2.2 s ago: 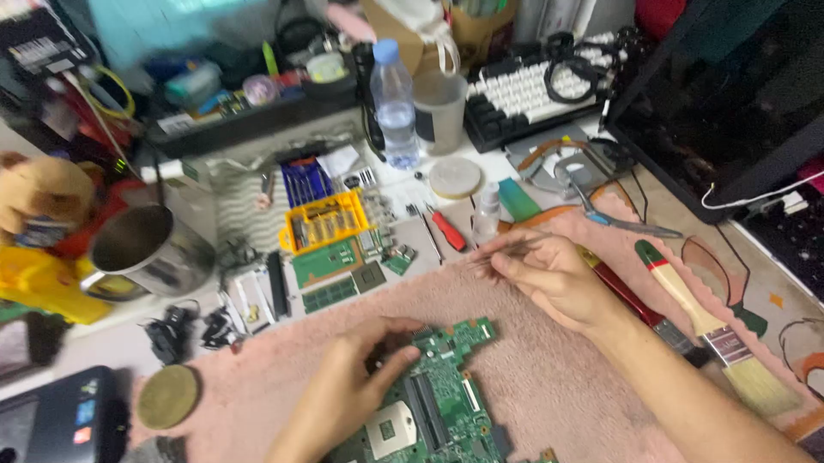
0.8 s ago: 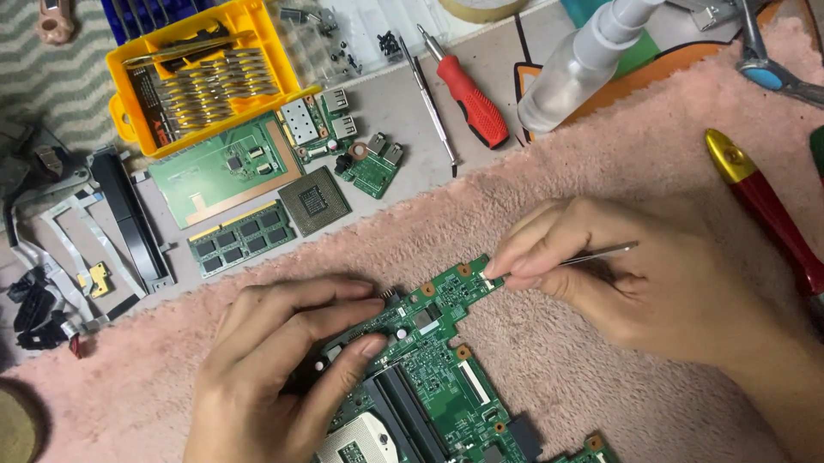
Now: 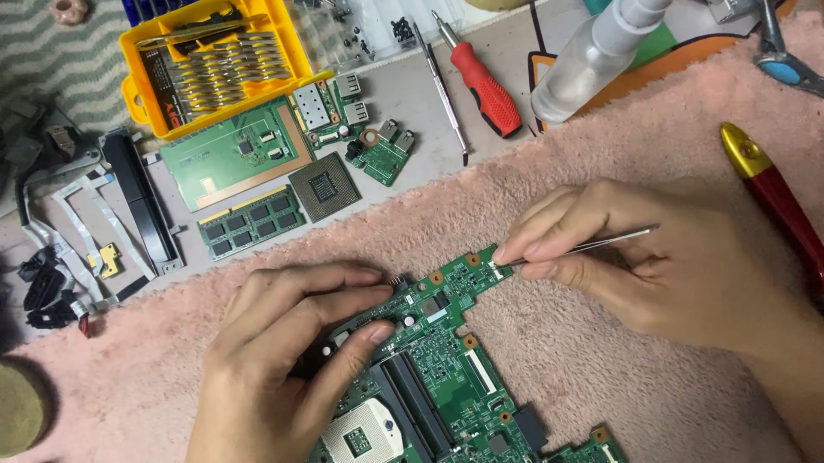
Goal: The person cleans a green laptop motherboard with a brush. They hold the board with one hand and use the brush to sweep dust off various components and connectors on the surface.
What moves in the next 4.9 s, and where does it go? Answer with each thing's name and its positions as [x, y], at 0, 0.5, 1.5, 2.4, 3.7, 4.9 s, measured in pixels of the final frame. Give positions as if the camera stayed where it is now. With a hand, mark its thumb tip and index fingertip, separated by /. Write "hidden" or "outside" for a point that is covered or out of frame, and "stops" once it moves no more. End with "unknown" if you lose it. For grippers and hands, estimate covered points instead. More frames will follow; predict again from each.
wooden brush with green-tipped handle: outside outside outside outside [667, 184] [644, 193]
metal tweezers: [579, 247] [593, 245] [529, 167] stops
green laptop motherboard: [412, 405] [411, 406] [409, 391] [421, 433] outside outside
left hand: [387, 329]/[391, 294] [388, 327]/[390, 296] [380, 327]/[384, 292] [390, 344]/[338, 389] [403, 358]/[367, 388] outside
right hand: [535, 271]/[530, 260] [532, 269]/[534, 266] [743, 211]/[723, 201] outside [550, 302]/[529, 273] [546, 314]/[524, 304]

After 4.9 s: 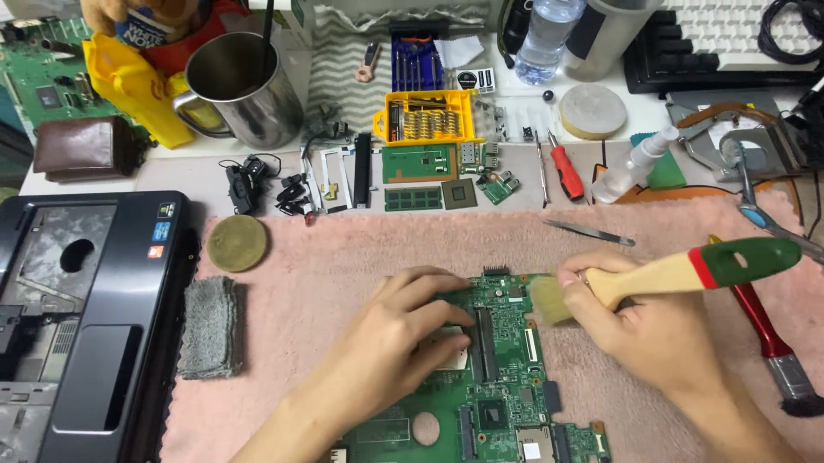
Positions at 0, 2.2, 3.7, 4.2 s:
wooden brush with green-tipped handle: [657, 275] [636, 273] [600, 251] [509, 257]
green laptop motherboard: [470, 379] [457, 373] [457, 373] [450, 370]
left hand: [467, 340]/[466, 325] outside unknown
right hand: [576, 285]/[564, 283] [572, 255]/[564, 252] [504, 281]/[493, 250] [450, 295]/[435, 281]

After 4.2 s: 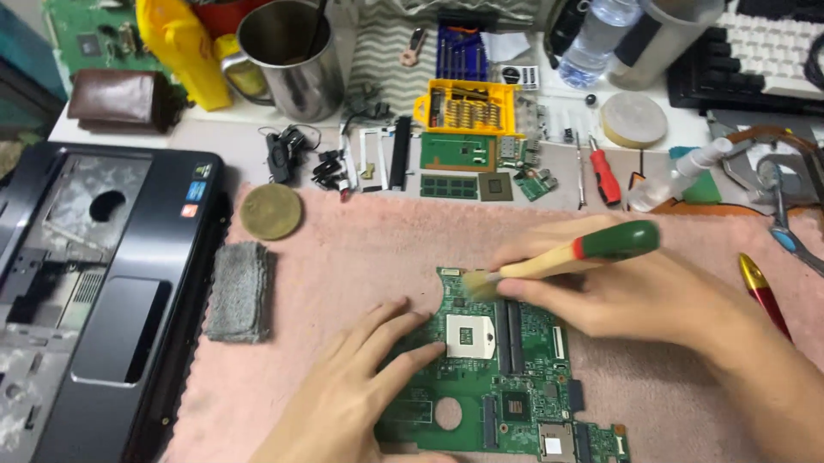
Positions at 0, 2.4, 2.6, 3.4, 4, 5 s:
wooden brush with green-tipped handle: [560, 258] [621, 268] [705, 271] [652, 272] [516, 259] [551, 245]
right hand: [498, 291]/[480, 276] [555, 296]/[529, 272] [628, 291]/[613, 276] [610, 291]/[587, 273] [470, 281]/[459, 266] [478, 258]/[474, 259]

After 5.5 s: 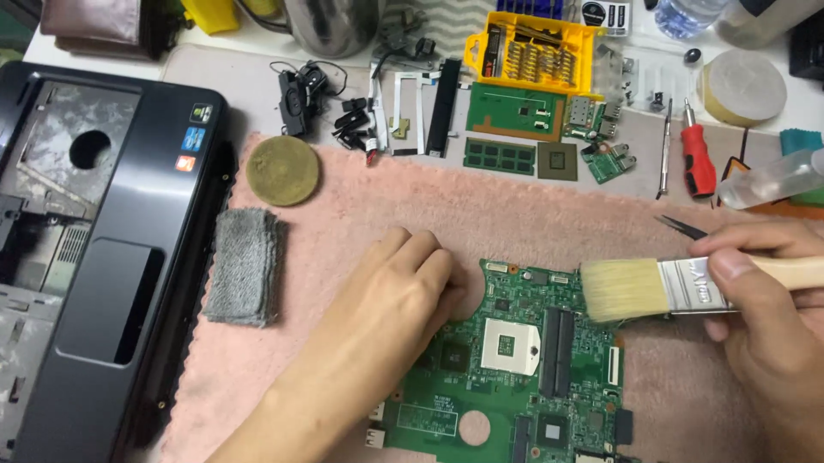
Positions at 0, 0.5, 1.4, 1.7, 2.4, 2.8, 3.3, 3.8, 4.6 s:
wooden brush with green-tipped handle: [760, 277] [784, 280] [790, 276] [715, 289] [767, 317] outside [696, 281] [583, 261] [559, 247]
green laptop motherboard: [511, 379] [511, 379] [511, 379] [511, 379] [511, 379] [511, 379] [529, 391] [503, 384] [501, 383]
left hand: [466, 286]/[441, 303] [432, 268]/[418, 269] [472, 222]/[470, 206] outside outside [783, 46]/[779, 60] [539, 411]/[525, 381] [546, 418]/[550, 366] [543, 407]/[555, 366]
right hand: [723, 255]/[703, 253] [743, 260]/[720, 258] [702, 271]/[683, 260] [644, 284]/[629, 275] [689, 293]/[670, 283] [695, 286]/[677, 262] [560, 273]/[559, 238] [508, 274]/[508, 261] [496, 274]/[493, 268]

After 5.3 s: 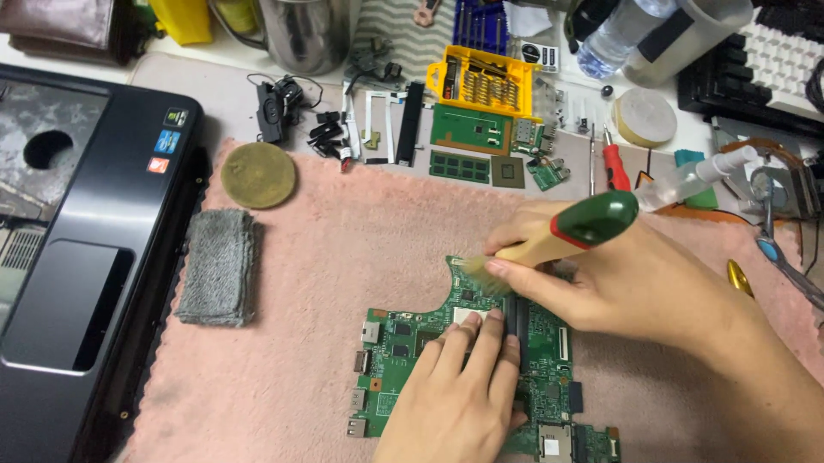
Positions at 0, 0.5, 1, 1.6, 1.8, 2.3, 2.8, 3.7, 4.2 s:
wooden brush with green-tipped handle: [543, 244] [554, 250] [564, 248] [527, 246] [527, 252] [528, 247] [522, 271] [532, 246] [520, 244]
left hand: [522, 411]/[510, 336] [515, 387]/[508, 340] [513, 395]/[505, 340] [514, 402]/[505, 339] [513, 403]/[504, 338] [516, 404]/[504, 337] [514, 409]/[506, 338] [515, 405]/[508, 338] [519, 411]/[508, 339]
right hand: [494, 271]/[486, 261] [501, 277]/[481, 268] [508, 276]/[487, 263] [488, 291]/[479, 287] [490, 292]/[479, 291] [494, 290]/[487, 291] [494, 304]/[483, 310] [483, 283]/[465, 265] [471, 278]/[450, 264]

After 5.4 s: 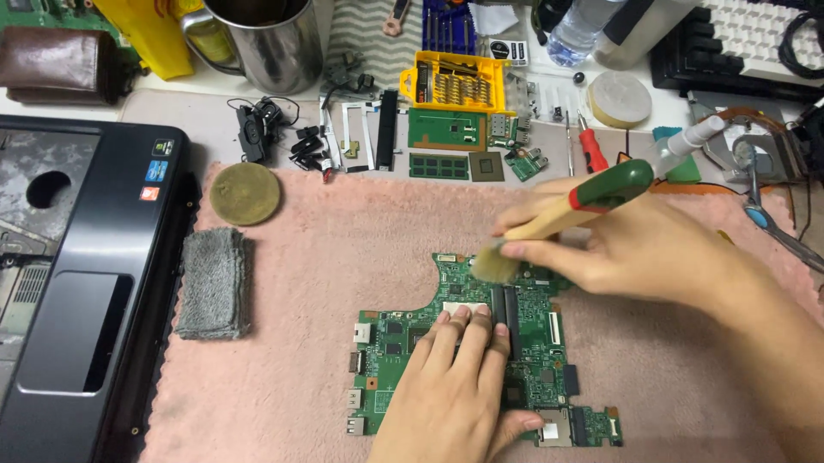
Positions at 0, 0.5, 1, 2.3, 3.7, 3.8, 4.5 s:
wooden brush with green-tipped handle: [560, 216] [547, 230] [575, 239] [592, 245] [676, 215] [664, 226] [623, 256]
left hand: [549, 424]/[501, 326] [536, 416]/[497, 328] [535, 415]/[498, 327] [522, 376]/[507, 313] [520, 391]/[514, 318] stops
right hand: [513, 261]/[498, 249] [506, 259]/[487, 247] [533, 274]/[512, 257] [560, 266]/[587, 289] [623, 256]/[609, 237] [610, 264]/[594, 249] [581, 288]/[562, 274]

